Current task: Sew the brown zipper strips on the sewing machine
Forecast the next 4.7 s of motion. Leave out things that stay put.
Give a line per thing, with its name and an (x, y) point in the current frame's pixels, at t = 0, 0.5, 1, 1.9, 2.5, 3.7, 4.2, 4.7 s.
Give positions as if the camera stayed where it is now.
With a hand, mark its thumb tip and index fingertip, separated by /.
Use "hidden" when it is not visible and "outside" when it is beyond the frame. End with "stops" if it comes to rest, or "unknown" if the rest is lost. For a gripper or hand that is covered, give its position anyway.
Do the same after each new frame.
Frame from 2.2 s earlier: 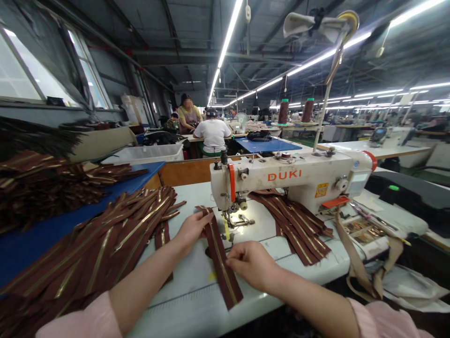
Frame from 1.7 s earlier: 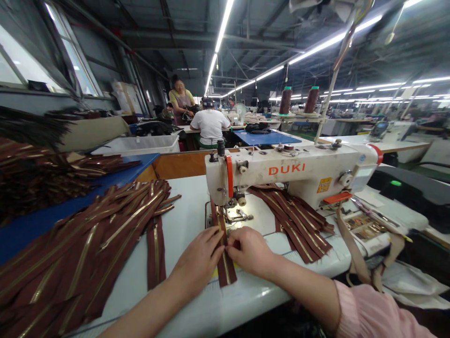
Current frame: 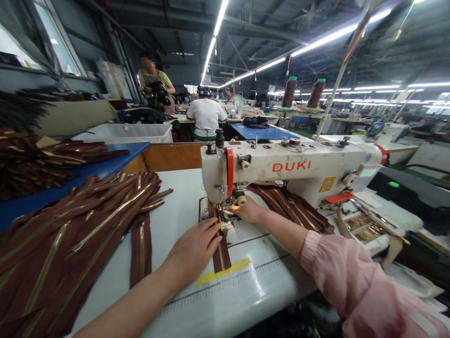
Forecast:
left hand: (218, 237)/(223, 228) (218, 237)/(223, 227) (221, 237)/(226, 225) (223, 238)/(225, 226) (225, 260)/(230, 248) (221, 278)/(235, 262) (223, 276)/(238, 265) (223, 278)/(240, 262)

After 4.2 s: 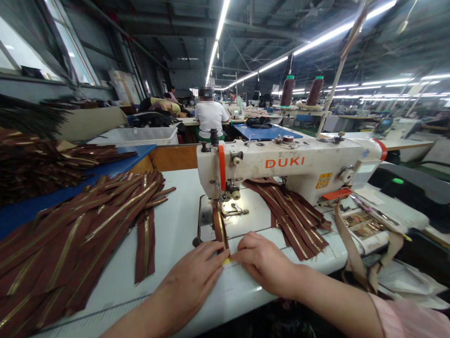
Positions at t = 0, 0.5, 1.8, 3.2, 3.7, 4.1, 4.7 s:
brown zipper strip with gold teeth: (220, 230) (220, 229) (217, 217) (217, 210) (210, 222) (208, 233) (211, 268)
left hand: (218, 265)/(232, 256) (218, 267)/(234, 253) (220, 249)/(229, 240) (217, 222)/(219, 216) (204, 250)/(210, 250) (201, 242)/(218, 239) (201, 284)/(214, 249)
right hand: (239, 260)/(231, 266) (226, 234)/(226, 234) (224, 228)/(227, 230) (227, 222)/(228, 226) (228, 223)/(228, 230) (229, 233)/(227, 238) (237, 240)/(240, 245)

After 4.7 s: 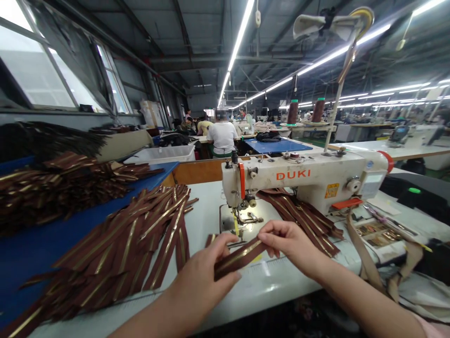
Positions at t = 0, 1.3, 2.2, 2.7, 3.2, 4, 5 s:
brown zipper strip with gold teeth: (238, 258) (207, 256) (208, 256) (217, 264) (238, 270) (239, 259) (242, 260)
left hand: (230, 271)/(238, 245) (233, 237)/(237, 244) (227, 244)/(241, 238) (232, 248)/(241, 251) (231, 251)/(245, 249) (231, 243)/(243, 237) (234, 232)/(242, 226)
right hand: (257, 236)/(259, 242) (244, 235)/(241, 237) (245, 232)/(243, 236) (243, 233)/(241, 235) (242, 233)/(240, 235) (246, 227)/(244, 231) (242, 233)/(243, 236)

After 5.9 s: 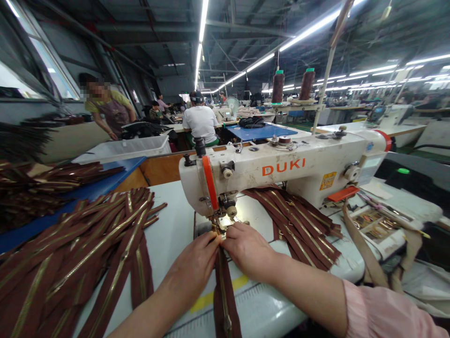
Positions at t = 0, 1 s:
left hand: (212, 249)/(224, 240) (230, 322)/(248, 298)
right hand: (223, 247)/(224, 250) (240, 280)/(232, 287)

